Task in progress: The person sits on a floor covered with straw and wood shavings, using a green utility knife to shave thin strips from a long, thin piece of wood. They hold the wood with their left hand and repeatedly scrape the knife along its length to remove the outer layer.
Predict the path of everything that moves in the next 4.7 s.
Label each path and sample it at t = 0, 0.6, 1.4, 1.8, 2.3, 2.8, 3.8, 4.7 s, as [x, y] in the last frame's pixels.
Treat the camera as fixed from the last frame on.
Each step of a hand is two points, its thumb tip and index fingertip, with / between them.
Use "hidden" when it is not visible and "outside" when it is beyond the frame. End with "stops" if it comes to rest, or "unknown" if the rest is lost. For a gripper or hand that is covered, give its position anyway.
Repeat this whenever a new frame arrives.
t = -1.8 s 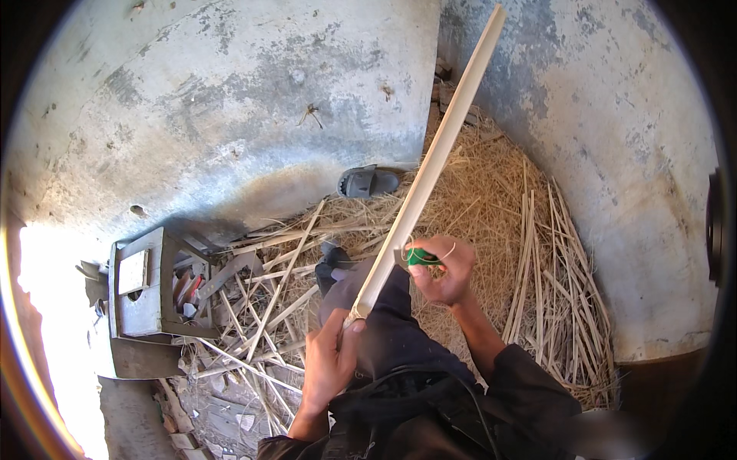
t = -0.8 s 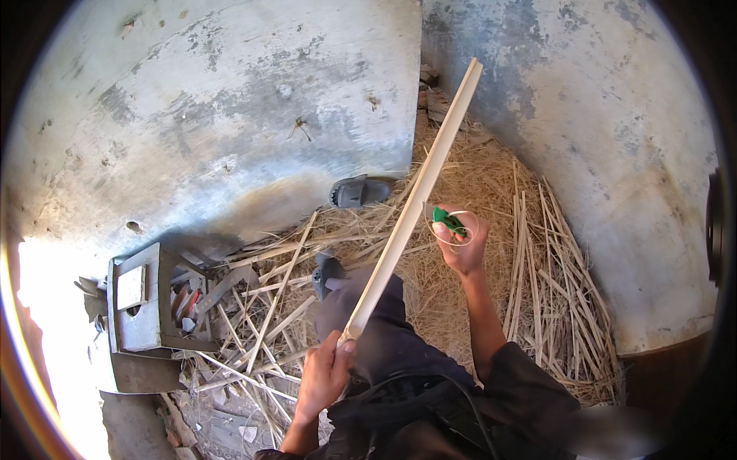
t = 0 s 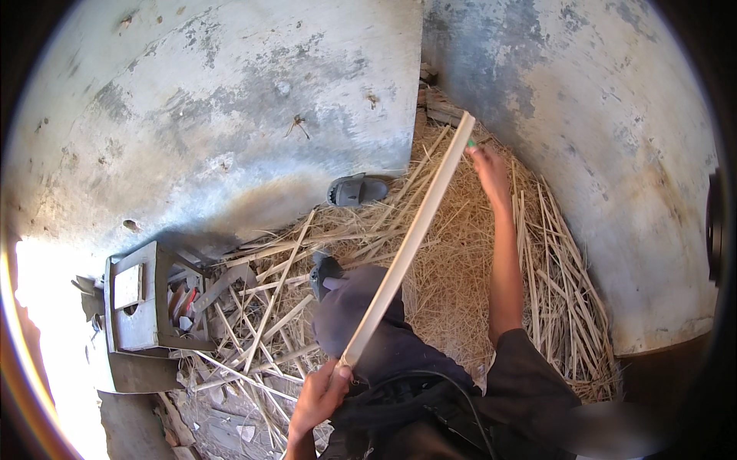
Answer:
long bamboo strip: [413, 239] [395, 159] [417, 163] [408, 160] [406, 165] [401, 181] [382, 230] [395, 188]
green utility knife: [471, 144] [433, 207] [390, 276] [389, 267] [396, 245] [413, 214] [437, 131] [450, 180]
left hand: [344, 366]/[349, 378] [328, 308]/[343, 303] [344, 302]/[362, 307] [342, 300]/[358, 305] [340, 307]/[355, 316] [340, 318]/[352, 332] [330, 352]/[342, 365] [341, 314]/[337, 302]
right hand: [470, 149]/[466, 153] [430, 213]/[429, 206] [381, 289]/[381, 257] [380, 279]/[386, 246] [388, 256]/[393, 229] [400, 224]/[405, 203] [427, 132]/[433, 131] [447, 188]/[442, 192]

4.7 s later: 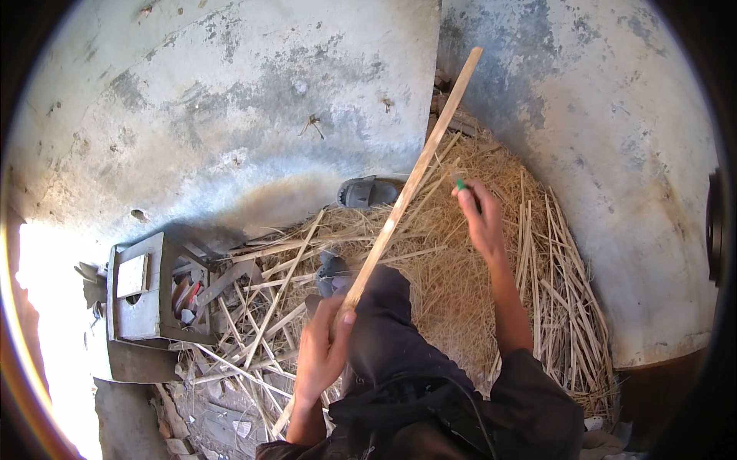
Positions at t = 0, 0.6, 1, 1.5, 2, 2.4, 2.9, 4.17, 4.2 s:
long bamboo strip: [409, 191] [433, 187] [436, 181] [428, 176] [434, 180] [425, 185] [436, 188] [399, 182] [402, 179]
green utility knife: [462, 186] [404, 286] [403, 287] [399, 284] [412, 265] [449, 248] [402, 294] [430, 242] [428, 251]
left hand: [351, 312]/[347, 300] [371, 306]/[366, 294] [364, 302]/[372, 298] [362, 296]/[367, 297] [364, 300]/[370, 304] [356, 310]/[363, 310] [367, 310]/[363, 301] [347, 304]/[343, 298] [346, 302]/[343, 297]
right hand: [458, 194]/[453, 198] [392, 299]/[401, 277] [393, 301]/[399, 276] [387, 299]/[394, 270] [420, 254]/[429, 233] [434, 254]/[439, 238] [391, 306]/[397, 279] [419, 247]/[420, 238] [415, 257]/[417, 245]

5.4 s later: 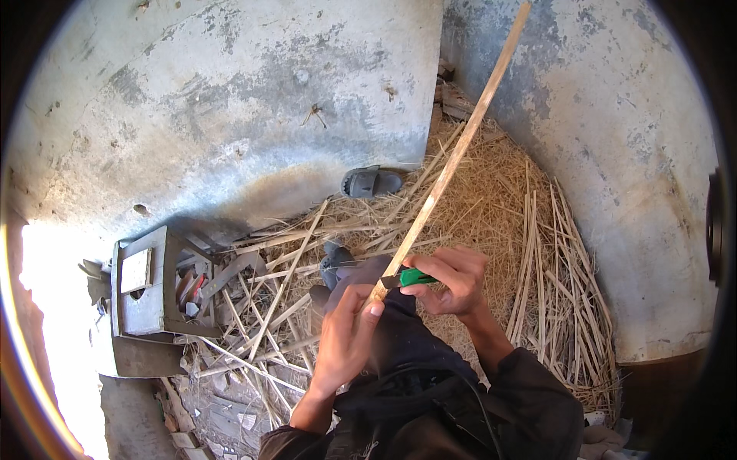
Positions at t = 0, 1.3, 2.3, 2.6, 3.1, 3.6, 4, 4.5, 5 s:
long bamboo strip: [448, 172] [451, 176] [444, 183] [433, 192] [447, 186] [443, 183] [442, 163] [433, 165] [431, 194]
green utility knife: [411, 277] [411, 288] [408, 283] [448, 232] [446, 240] [440, 251] [428, 255] [423, 255] [462, 206]
left hand: [378, 300]/[378, 298] [379, 315]/[371, 303] [373, 315]/[370, 307] [365, 327]/[363, 317] [377, 327]/[365, 309] [400, 299]/[390, 264] [386, 285]/[392, 290] [379, 290]/[382, 297] [373, 317]/[374, 321]
right hand: [397, 288]/[409, 262] [395, 303]/[402, 274] [400, 288]/[408, 268] [432, 238]/[440, 222] [428, 253]/[431, 236] [422, 268]/[427, 240] [411, 268]/[421, 235] [408, 267]/[420, 235] [444, 208]/[455, 187]

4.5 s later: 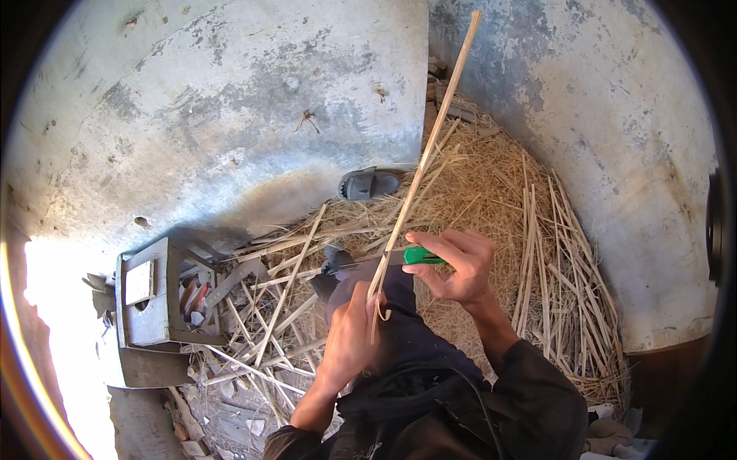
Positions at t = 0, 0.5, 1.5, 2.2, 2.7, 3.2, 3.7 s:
long bamboo strip: [423, 164] [424, 194] [413, 248] [402, 199] [420, 193] [432, 174] [416, 158]
green utility knife: [417, 255] [454, 204] [514, 122] [453, 197] [458, 190] [488, 165] [435, 237]
left hand: [374, 292]/[379, 298] [371, 319]/[372, 323] [362, 360]/[362, 360] [352, 307]/[381, 324] [372, 314]/[380, 300] [366, 316]/[367, 305] [357, 302]/[369, 302]
right hand: [403, 268]/[413, 235] [436, 208]/[446, 186] [498, 112]/[500, 118] [441, 206]/[423, 194] [422, 197]/[417, 200] [442, 160]/[437, 162] [430, 248]/[420, 219]

